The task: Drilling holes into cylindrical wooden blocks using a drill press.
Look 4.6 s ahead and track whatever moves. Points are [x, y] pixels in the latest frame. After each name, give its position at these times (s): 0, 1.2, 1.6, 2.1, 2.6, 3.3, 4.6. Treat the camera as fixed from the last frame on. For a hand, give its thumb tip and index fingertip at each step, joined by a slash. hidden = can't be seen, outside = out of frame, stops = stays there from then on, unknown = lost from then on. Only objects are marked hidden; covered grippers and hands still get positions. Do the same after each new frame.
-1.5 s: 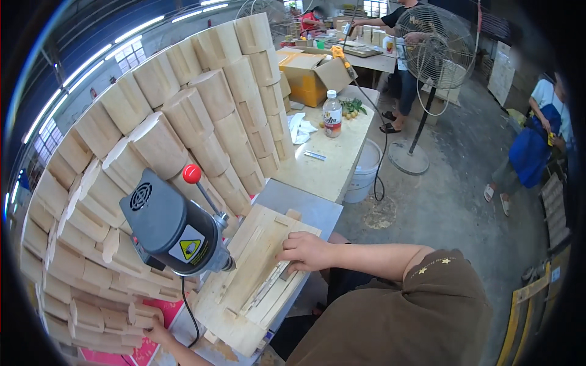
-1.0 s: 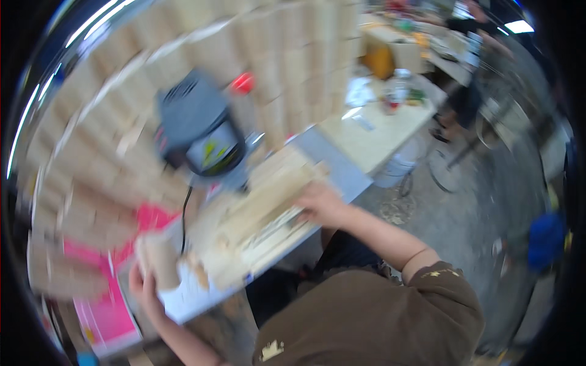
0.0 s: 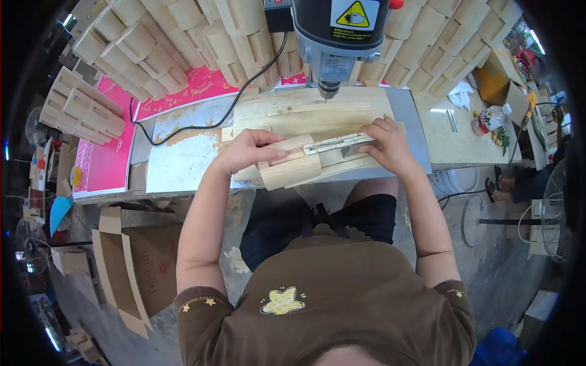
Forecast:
cylindrical wooden block: [288, 162] [312, 120] [310, 122] [307, 120] [296, 122] [291, 117] [320, 121]
wooden jig with metal guide arm: [337, 154] [342, 120] [340, 124] [338, 122] [324, 121] [314, 115] [343, 121]
drill press lever with red knob: [396, 4] [396, 4] [396, 4] outside [404, 56] [382, 103] [377, 101]
left hand: [281, 154]/[282, 143] [297, 150]/[285, 122] [294, 147]/[286, 125] [293, 148]/[287, 128] [284, 145]/[280, 134] [277, 140]/[276, 130] [310, 145]/[303, 129]
right hand: [363, 150]/[363, 131] [357, 123]/[364, 100] [351, 125]/[363, 99] [391, 2]/outside [383, 51]/[391, 63] [355, 107]/[361, 99] [363, 111]/[365, 102]

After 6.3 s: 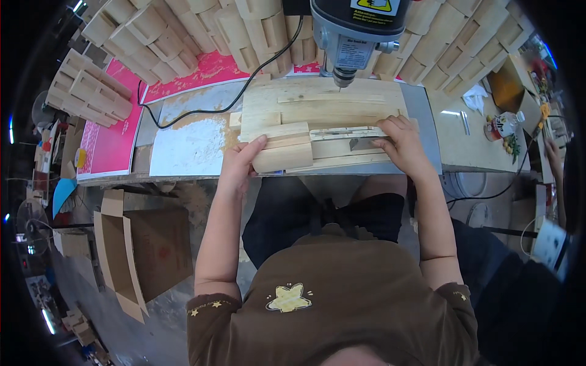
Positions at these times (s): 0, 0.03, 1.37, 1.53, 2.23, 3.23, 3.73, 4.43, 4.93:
cylindrical wooden block: [280, 148] [279, 147] [317, 132] [316, 131] [342, 123] [318, 110] [322, 109] [335, 109] [339, 110]
wooden jig with metal guide arm: [343, 146] [342, 146] [353, 134] [352, 128] [370, 127] [356, 111] [356, 110] [369, 109] [371, 110]
drill press lever with red knob: hidden hidden outside outside outside outside [412, 86] outside [425, 71]
left hand: [263, 136]/[263, 153] [263, 134]/[263, 151] [305, 156]/[296, 136] [304, 156]/[296, 132] [323, 151]/[314, 125] [302, 134]/[297, 119] [302, 133]/[299, 117] [316, 134]/[313, 119] [320, 134]/[315, 111]
right hand: [378, 143]/[380, 128] [378, 142]/[380, 127] [366, 137]/[372, 118] [365, 130]/[369, 113] [382, 129]/[389, 109] outside [405, 93]/[402, 90] outside [412, 67]/[411, 75]

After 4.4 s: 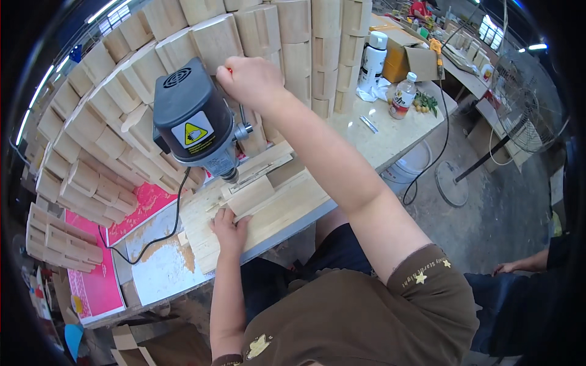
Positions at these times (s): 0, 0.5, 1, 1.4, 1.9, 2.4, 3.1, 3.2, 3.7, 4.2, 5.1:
cylindrical wooden block: [248, 192] [251, 192] [245, 196] [243, 192] [231, 221] [217, 249] [258, 217] [256, 210] [241, 195] stops
wooden jig with metal guide arm: [275, 176] [275, 176] [263, 183] [268, 177] [260, 199] [268, 220] [280, 206] [278, 199] [260, 185] [266, 183] [265, 183]
drill press lever with red knob: [231, 75] [257, 147] [272, 165] [234, 76] [231, 79] [231, 79] [231, 79] [231, 79] [231, 79] [232, 74] [273, 164]
left hand: [245, 220]/[236, 210] [248, 218]/[234, 203] [245, 220]/[234, 211] [246, 217]/[237, 209] [226, 238]/[217, 233] [197, 252]/[202, 259] [263, 245]/[236, 229] [263, 241]/[234, 223] [240, 223]/[224, 208] [240, 225]/[225, 209] [237, 224]/[226, 213]
right hand: [221, 70]/[232, 76] [260, 141]/[265, 146] [260, 172]/[263, 168] [219, 75]/[229, 76] [277, 191]/[274, 179] [289, 204]/[284, 193] [291, 202]/[282, 184] [288, 195]/[279, 176] [267, 182]/[259, 165] [228, 66]/[236, 69] [271, 162]/[270, 159]

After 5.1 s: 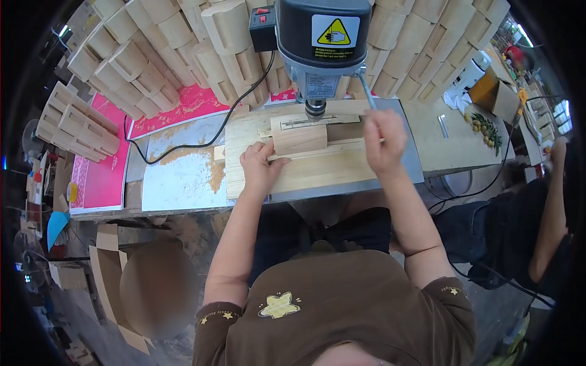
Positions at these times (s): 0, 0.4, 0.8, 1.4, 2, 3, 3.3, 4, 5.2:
cylindrical wooden block: [299, 135] [320, 132] [315, 132] [300, 138] [305, 133] [170, 190] [189, 168] [180, 176] [54, 118]
wooden jig with metal guide arm: [331, 132] [351, 129] [347, 130] [322, 138] [335, 127] [311, 188] [326, 175] [326, 173] [340, 178]
drill press lever with red knob: [376, 117] [376, 6] [380, 105] [374, 84] [376, 13] stops
left hand: [284, 161]/[278, 145] [304, 156]/[297, 141] [301, 160]/[292, 139] [290, 161]/[282, 151] [296, 156]/[285, 146] [165, 201]/[150, 196] [197, 181]/[172, 166] [199, 188]/[171, 184] [62, 106]/[51, 118]
right hand: [367, 114]/[367, 110] outside/[373, 7] [375, 104]/[371, 104] [356, 78]/[362, 81] [339, 127]/[339, 103] [330, 188]/[334, 171] [360, 173]/[364, 158] [364, 170]/[366, 155] [379, 185]/[385, 171]

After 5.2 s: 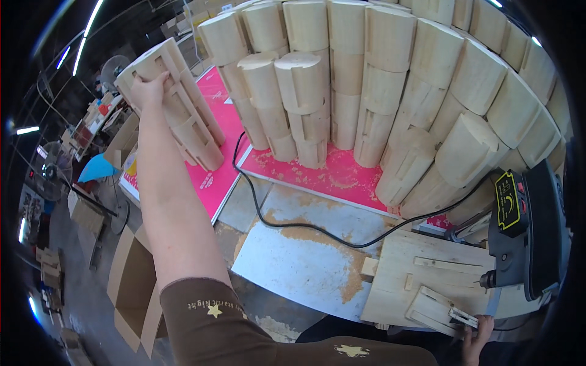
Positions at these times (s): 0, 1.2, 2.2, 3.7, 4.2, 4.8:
cylindrical wooden block: [300, 81] [299, 80] [331, 214] [430, 320] [430, 320] [418, 316]
left hand: [166, 73]/[144, 78] [319, 92]/[267, 75] [337, 184]/[313, 140] [409, 332]/[431, 304] [420, 314]/[423, 304] [402, 329]/[398, 303]
right hand: [468, 329]/[477, 318] [462, 328]/[474, 319] [447, 311]/[458, 302] [444, 313]/[452, 302] [444, 315]/[454, 304] [452, 315]/[471, 299]

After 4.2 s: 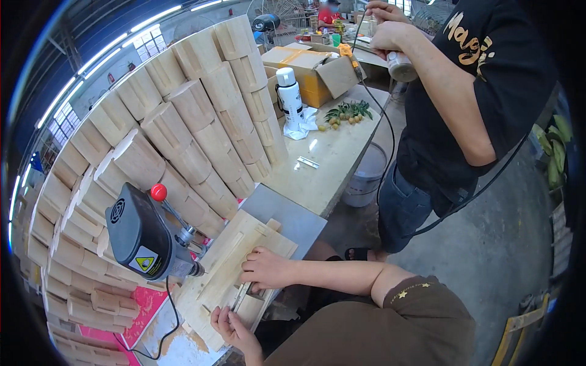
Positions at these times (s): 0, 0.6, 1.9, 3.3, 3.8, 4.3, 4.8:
cylindrical wooden block: [244, 308] [242, 313] [221, 278] [215, 291] [228, 270] [223, 280] [222, 275]
wooden jig with metal guide arm: [253, 291] [255, 286] [236, 260] [230, 271] [243, 248] [237, 265] [235, 256]
drill press lever with red knob: [159, 193] [159, 193] [159, 193] [190, 230] [205, 202] [232, 255] [157, 191]
left hand: [231, 315]/[227, 308] [249, 327]/[220, 323] [230, 302]/[215, 294] [227, 308]/[218, 307] [237, 293]/[221, 285] [234, 297]/[223, 292] [232, 296]/[221, 292]
right hand: [257, 289]/[244, 281] [267, 279]/[252, 262] [226, 213]/[218, 195] [181, 233]/[191, 231] [179, 214]/[189, 215] [226, 265]/[224, 260] [147, 194]/[161, 195]

